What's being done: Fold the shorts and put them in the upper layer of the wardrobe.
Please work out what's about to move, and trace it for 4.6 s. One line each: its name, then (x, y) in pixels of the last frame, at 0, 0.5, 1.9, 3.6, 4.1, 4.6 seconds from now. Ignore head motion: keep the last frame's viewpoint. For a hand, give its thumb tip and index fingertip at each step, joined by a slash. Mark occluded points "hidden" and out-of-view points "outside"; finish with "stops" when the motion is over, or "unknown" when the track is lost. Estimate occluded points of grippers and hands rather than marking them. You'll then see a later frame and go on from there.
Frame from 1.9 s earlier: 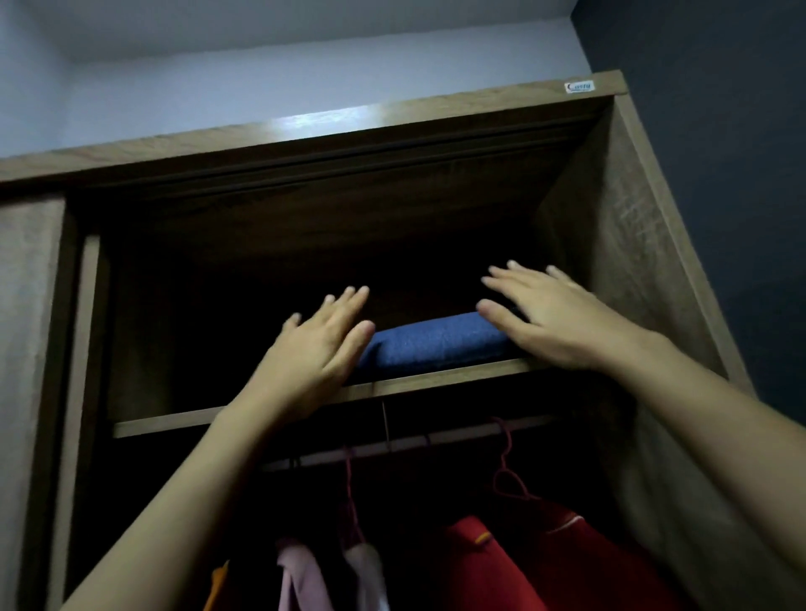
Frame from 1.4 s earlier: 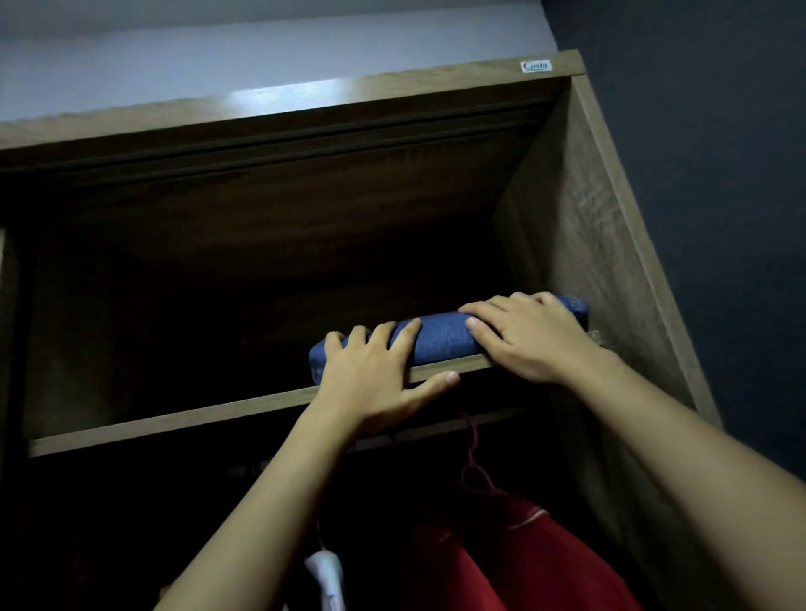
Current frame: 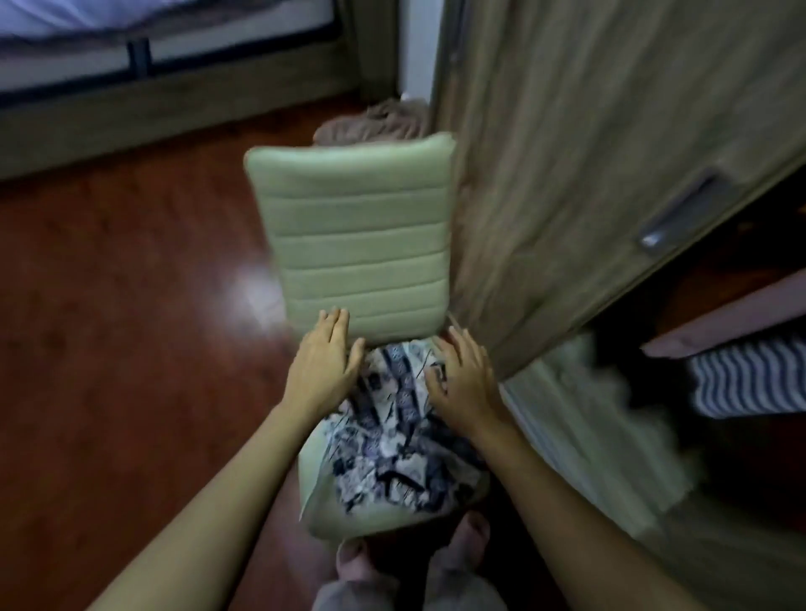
black and white elephant-print shorts: (397, 431) (397, 431) (374, 398) (406, 413) (406, 371) (395, 339)
left hand: (361, 336)/(340, 307) (323, 444)/(310, 434) (362, 363)/(351, 330) (235, 336)/(232, 315) unknown
right hand: (428, 365)/(435, 347) (373, 471)/(376, 442) (410, 381)/(386, 332) (587, 415)/(559, 392) (597, 309)/(563, 323) (646, 360)/(629, 295)

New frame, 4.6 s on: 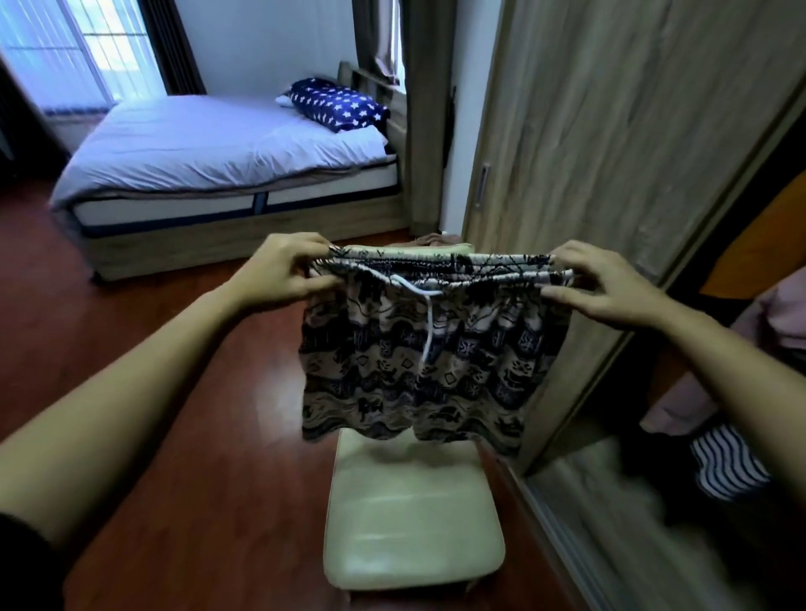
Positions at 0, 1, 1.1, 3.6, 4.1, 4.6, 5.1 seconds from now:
black and white elephant-print shorts: (431, 350) (430, 279) (441, 266) hidden (365, 451) (366, 463) (401, 472)
left hand: (347, 276)/(339, 263) (466, 185)/(445, 137) (448, 165)/(445, 123) unknown
right hand: (537, 291)/(543, 282) (536, 115)/(453, 166) (518, 114)/(480, 134) unknown

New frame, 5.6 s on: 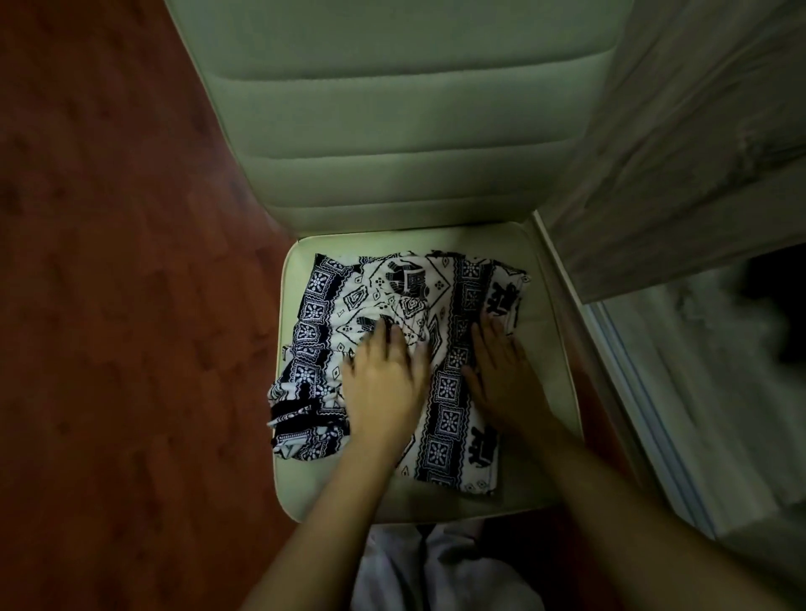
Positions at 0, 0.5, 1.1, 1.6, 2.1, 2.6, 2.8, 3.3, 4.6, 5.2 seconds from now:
black and white elephant-print shorts: (416, 365) (399, 372) (410, 364) (423, 367) (415, 353) (415, 354) (415, 344) (416, 346) (422, 336) (416, 339)
left hand: (420, 339)/(389, 312) (357, 371)/(341, 345) (350, 347)/(344, 316) (453, 453)/(457, 427) (321, 341)/(312, 339) (324, 346)/(318, 366) (297, 308)/(284, 325) (370, 351)/(346, 312) (413, 311)/(403, 271) (359, 309)/(295, 280)
right hand: (466, 362)/(480, 320) (465, 368)/(478, 320) (487, 332)/(470, 328) (485, 322)/(501, 305) (505, 343)/(503, 347) (514, 331)/(513, 326) (535, 321)/(530, 326) (470, 344)/(475, 310) (436, 314)/(461, 278) (476, 330)/(548, 338)

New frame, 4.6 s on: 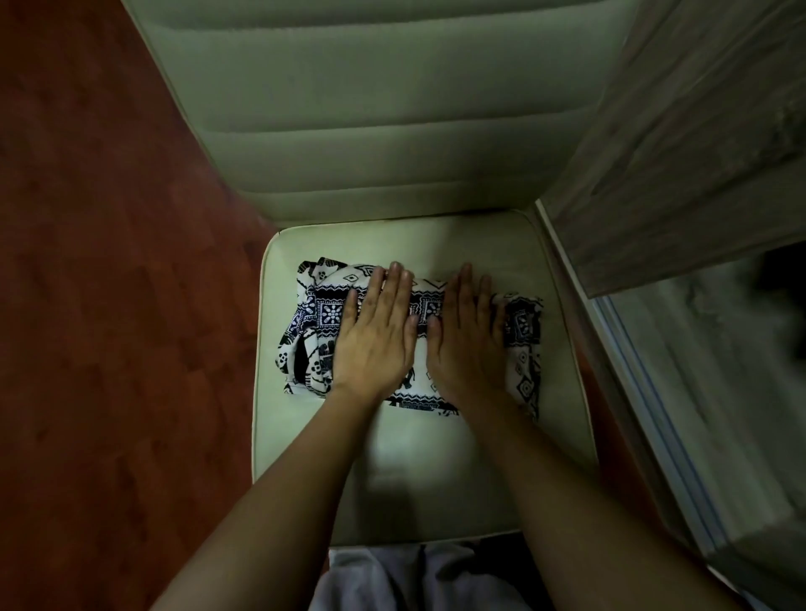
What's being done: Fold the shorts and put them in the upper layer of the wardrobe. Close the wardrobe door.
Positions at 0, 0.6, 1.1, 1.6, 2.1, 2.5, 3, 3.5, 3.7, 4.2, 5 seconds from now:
black and white elephant-print shorts: (419, 340) (413, 343) (402, 349) hidden hidden hidden hidden hidden hidden hidden hidden
left hand: (409, 313)/(398, 267) (348, 311)/(277, 278) (334, 346)/(317, 316) unknown
right hand: (435, 316)/(463, 275) (480, 334)/(560, 341) (461, 348)/(483, 340) unknown

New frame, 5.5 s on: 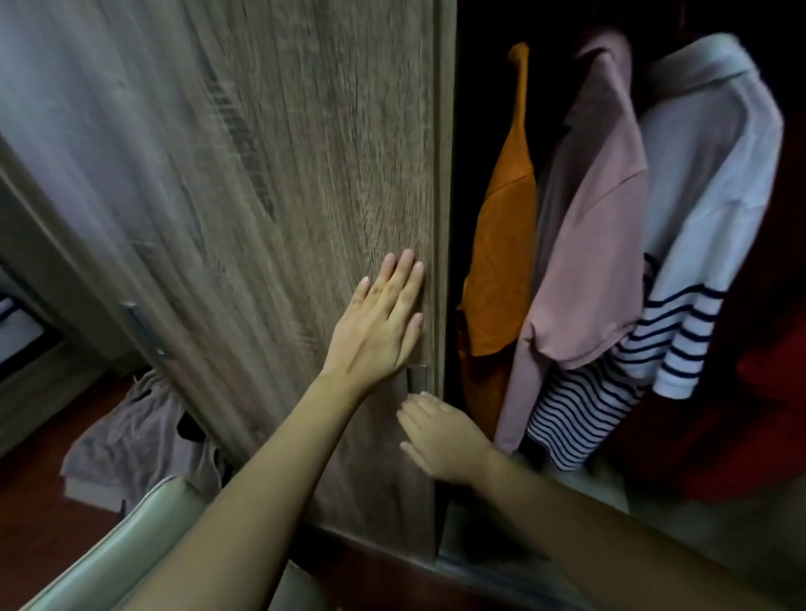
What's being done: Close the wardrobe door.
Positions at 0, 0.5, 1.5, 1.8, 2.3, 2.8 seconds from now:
wooden sliding wardrobe door: (264, 239) (272, 231) (647, 246) (764, 258) outside (791, 273)
left hand: (416, 308)/(411, 258) (424, 319)/(435, 269) outside outside outside outside
right hand: (409, 459)/(412, 430) (424, 428)/(404, 401) (772, 517)/(751, 485) outside outside outside

